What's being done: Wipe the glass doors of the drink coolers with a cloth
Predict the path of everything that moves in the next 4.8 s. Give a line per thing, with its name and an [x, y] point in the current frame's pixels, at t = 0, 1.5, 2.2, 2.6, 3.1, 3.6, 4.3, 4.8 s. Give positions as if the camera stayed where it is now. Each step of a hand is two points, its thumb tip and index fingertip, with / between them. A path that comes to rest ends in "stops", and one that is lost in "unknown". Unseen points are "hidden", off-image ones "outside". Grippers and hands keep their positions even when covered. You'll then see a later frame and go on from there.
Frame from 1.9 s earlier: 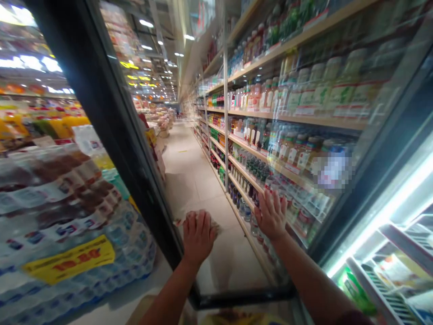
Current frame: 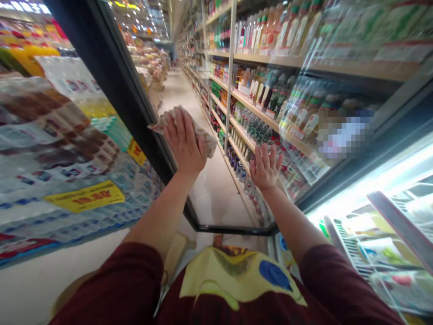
beige cleaning cloth: [185, 132] [211, 141] [208, 131] [220, 153] [214, 167] [285, 146] [274, 155] [281, 154]
left hand: [202, 137]/[186, 116] [225, 149]/[221, 129] [229, 140]/[222, 115] [236, 170]/[237, 145] [191, 158]/[179, 138] [194, 160]/[186, 144] stops
right hand: [251, 162]/[255, 147] [251, 161]/[253, 147] [251, 163]/[254, 149] [248, 166]/[249, 149] [208, 178]/[197, 165] [266, 151]/[287, 132] [262, 158]/[274, 140] [272, 156]/[283, 138]

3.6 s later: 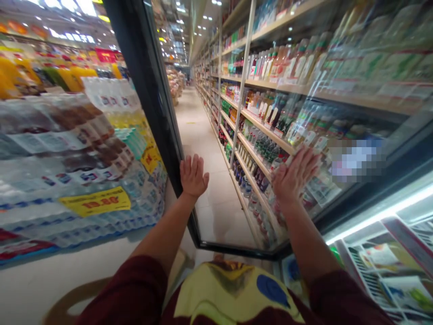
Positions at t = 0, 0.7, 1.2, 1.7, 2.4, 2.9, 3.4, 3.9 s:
beige cleaning cloth: [298, 166] [287, 174] [294, 174] [294, 175] [268, 187] [287, 175] [279, 169] [316, 184]
left hand: [208, 174]/[201, 158] [207, 174]/[202, 159] [206, 175]/[201, 160] [206, 176]/[201, 161] [239, 174]/[241, 157] stops
right hand: [279, 169]/[300, 153] [274, 176]/[287, 160] [285, 175]/[296, 159] [280, 176]/[294, 160] [256, 190]/[260, 179] [272, 175]/[288, 160] [264, 171]/[273, 154] [307, 178]/[328, 164]

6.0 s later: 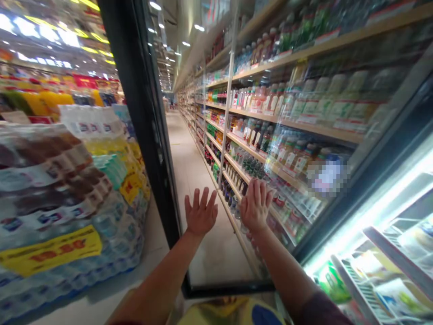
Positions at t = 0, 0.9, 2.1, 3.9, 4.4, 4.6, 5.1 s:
beige cleaning cloth: [256, 198] [239, 205] [303, 194] [337, 180] [337, 180] [316, 188] [291, 188]
right hand: [245, 197]/[253, 182] [230, 207]/[229, 191] [294, 193]/[311, 180] [320, 191]/[339, 177] [321, 190]/[343, 177] [301, 196]/[318, 182] [277, 193]/[287, 177]

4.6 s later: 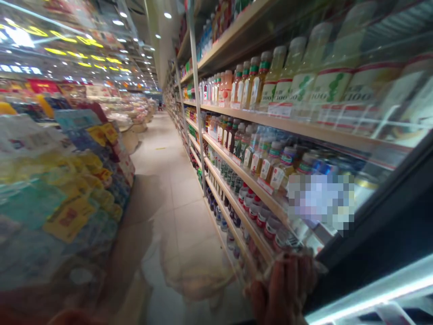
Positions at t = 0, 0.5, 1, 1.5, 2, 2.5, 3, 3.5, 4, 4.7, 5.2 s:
beige cleaning cloth: [290, 266] [232, 276] [152, 293] [107, 311] [135, 324] [145, 316] [156, 305] [156, 312] [147, 321] outside outside
right hand: [264, 274]/[290, 262] [212, 274]/[218, 258] [130, 298]/[107, 276] [90, 313]/[53, 294] [121, 312]/[107, 291] [129, 306]/[107, 294] [137, 298]/[123, 283] [137, 303]/[129, 285] [127, 312]/[121, 292] [136, 320]/[117, 315] [135, 322]/[117, 309]

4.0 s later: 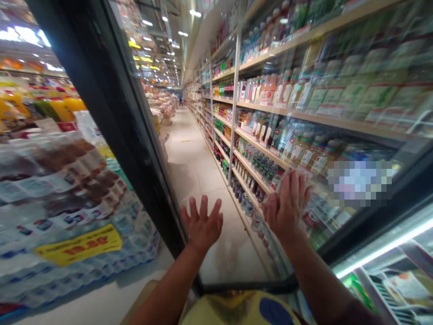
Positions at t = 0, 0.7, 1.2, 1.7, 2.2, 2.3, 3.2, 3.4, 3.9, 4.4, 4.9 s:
beige cleaning cloth: [290, 195] [266, 225] [258, 227] [255, 223] [281, 223] [285, 220] [319, 223] [339, 208] [311, 200] [307, 196] [326, 199]
left hand: [220, 213]/[220, 201] [220, 209]/[220, 198] [222, 209]/[221, 198] [221, 209]/[222, 197] [218, 205]/[220, 195] [219, 205]/[220, 194] [220, 205]/[216, 189] [221, 206]/[218, 190] stops
right hand: [267, 201]/[282, 182] [252, 218]/[258, 204] [249, 220]/[252, 205] [246, 218]/[246, 202] [267, 215]/[275, 202] [271, 215]/[279, 201] [306, 216]/[324, 203] [322, 206]/[343, 190] [291, 202]/[309, 184] [286, 200]/[300, 180] [304, 200]/[320, 180]

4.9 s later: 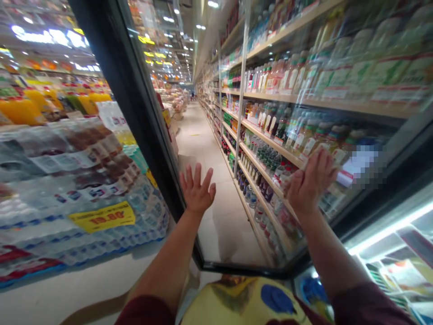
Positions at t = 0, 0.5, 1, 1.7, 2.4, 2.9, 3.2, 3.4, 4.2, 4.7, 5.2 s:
beige cleaning cloth: [312, 175] [315, 174] [299, 177] [256, 197] [278, 175] [289, 176] [265, 200] [291, 179] [270, 201] [271, 197] [253, 192]
right hand: [292, 177]/[308, 158] [296, 176]/[318, 157] [278, 177]/[298, 159] [241, 198]/[242, 182] [255, 181]/[269, 163] [266, 179]/[283, 160] [252, 198]/[255, 183] [268, 182]/[285, 163] [257, 198]/[263, 183] [257, 196]/[259, 180] [239, 193]/[237, 176]

